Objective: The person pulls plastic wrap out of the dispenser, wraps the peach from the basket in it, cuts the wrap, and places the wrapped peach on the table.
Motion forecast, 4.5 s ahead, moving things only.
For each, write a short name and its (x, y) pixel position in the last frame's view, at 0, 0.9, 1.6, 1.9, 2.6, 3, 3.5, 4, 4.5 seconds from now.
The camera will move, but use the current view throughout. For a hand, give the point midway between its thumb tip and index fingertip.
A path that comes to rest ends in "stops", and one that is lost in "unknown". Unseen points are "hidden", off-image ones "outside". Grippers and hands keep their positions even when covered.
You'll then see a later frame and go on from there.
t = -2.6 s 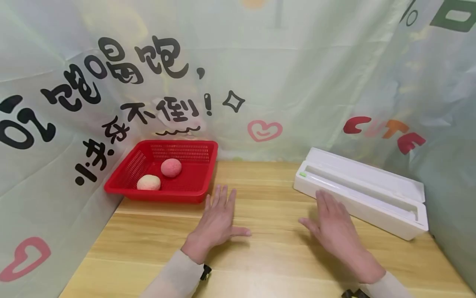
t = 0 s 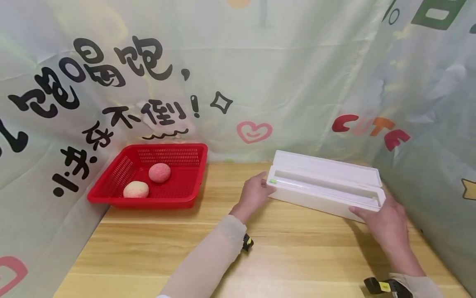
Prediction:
white plastic wrap dispenser: (326, 186) (267, 177) (266, 174) (265, 173) (262, 171) stops
left hand: (275, 180) (230, 183) (222, 176) (221, 175) (219, 172) (220, 171) (218, 173) (240, 176) (240, 176)
right hand: (374, 203) (312, 184) (309, 179) (308, 178) (304, 175) (303, 173) (304, 172) (302, 168) (301, 167)

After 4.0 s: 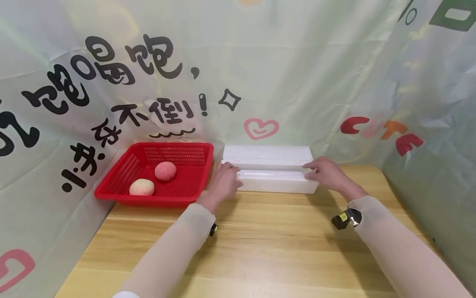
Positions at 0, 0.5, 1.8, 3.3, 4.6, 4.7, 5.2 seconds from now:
clear plastic wrap sheet: (271, 174) (272, 173) (269, 167) (269, 157) (271, 144) stops
left hand: (245, 177) (245, 177) (238, 163) (237, 140) (236, 119) (236, 117) (232, 110)
right hand: (309, 171) (308, 170) (308, 167) (311, 141) (321, 119) (321, 118) (320, 109)

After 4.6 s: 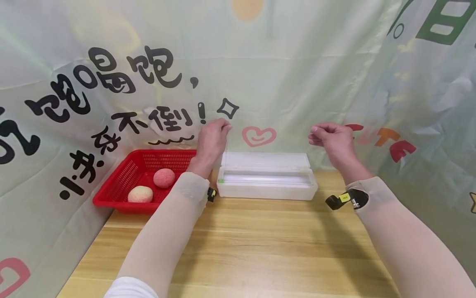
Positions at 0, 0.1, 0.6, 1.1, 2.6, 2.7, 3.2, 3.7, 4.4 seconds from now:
clear plastic wrap sheet: (268, 151) (268, 151) (267, 148) (268, 145) (274, 153) (275, 157) (278, 195) (273, 228) (271, 237)
left hand: (234, 126) (234, 125) (230, 118) (229, 111) (224, 137) (224, 143) (231, 222) (229, 282) (226, 296)
right hand: (316, 127) (317, 126) (315, 118) (319, 110) (351, 132) (354, 138) (368, 203) (346, 281) outside

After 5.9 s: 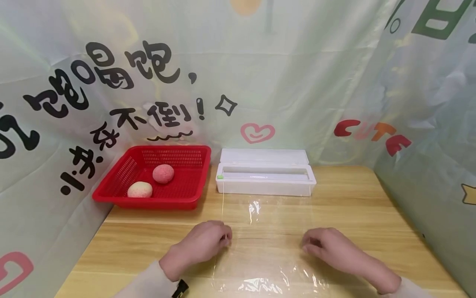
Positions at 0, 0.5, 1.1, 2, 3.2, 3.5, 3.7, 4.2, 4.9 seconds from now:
pale yellow and pink peach: (140, 190) (140, 190) (140, 190) (140, 190) (140, 190) (142, 190) (143, 190) (145, 188) (158, 169)
left hand: (232, 245) (236, 236) (235, 208) (232, 214) unknown
right hand: (307, 250) (302, 236) (302, 209) (298, 216) (295, 229) stops

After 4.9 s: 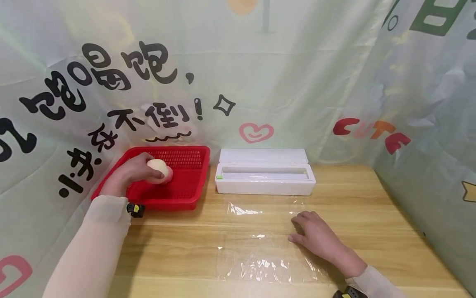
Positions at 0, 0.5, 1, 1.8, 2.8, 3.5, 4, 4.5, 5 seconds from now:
pale yellow and pink peach: (156, 171) (200, 182) (261, 246) (270, 254) (272, 255) (272, 262) (272, 257) stops
left hand: (160, 170) (204, 183) (267, 246) (275, 253) (281, 259) (266, 261) (277, 263) (253, 281) (255, 268)
right hand: (295, 230) (294, 230) (300, 227) (300, 230) (299, 232) (296, 240) (281, 260) (282, 258) (273, 267)

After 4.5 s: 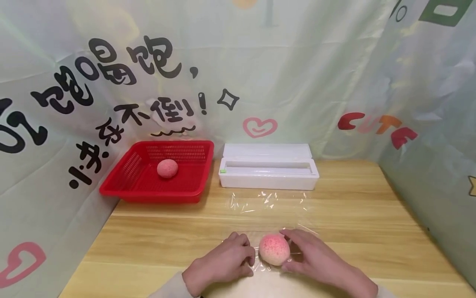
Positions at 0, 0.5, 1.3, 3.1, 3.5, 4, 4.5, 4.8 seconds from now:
clear plastic wrap sheet: (270, 225) (269, 222) (266, 212) (267, 202) (267, 194) (267, 195) (258, 203) (258, 202)
pale yellow and pink peach: (274, 249) (273, 250) (270, 238) (269, 215) (273, 211) (271, 207) (268, 203) (268, 201)
left hand: (255, 273) (257, 260) (272, 245) unknown
right hand: (284, 251) (275, 260) (274, 236) (275, 218) (274, 214) (280, 196) (274, 206) (275, 204)

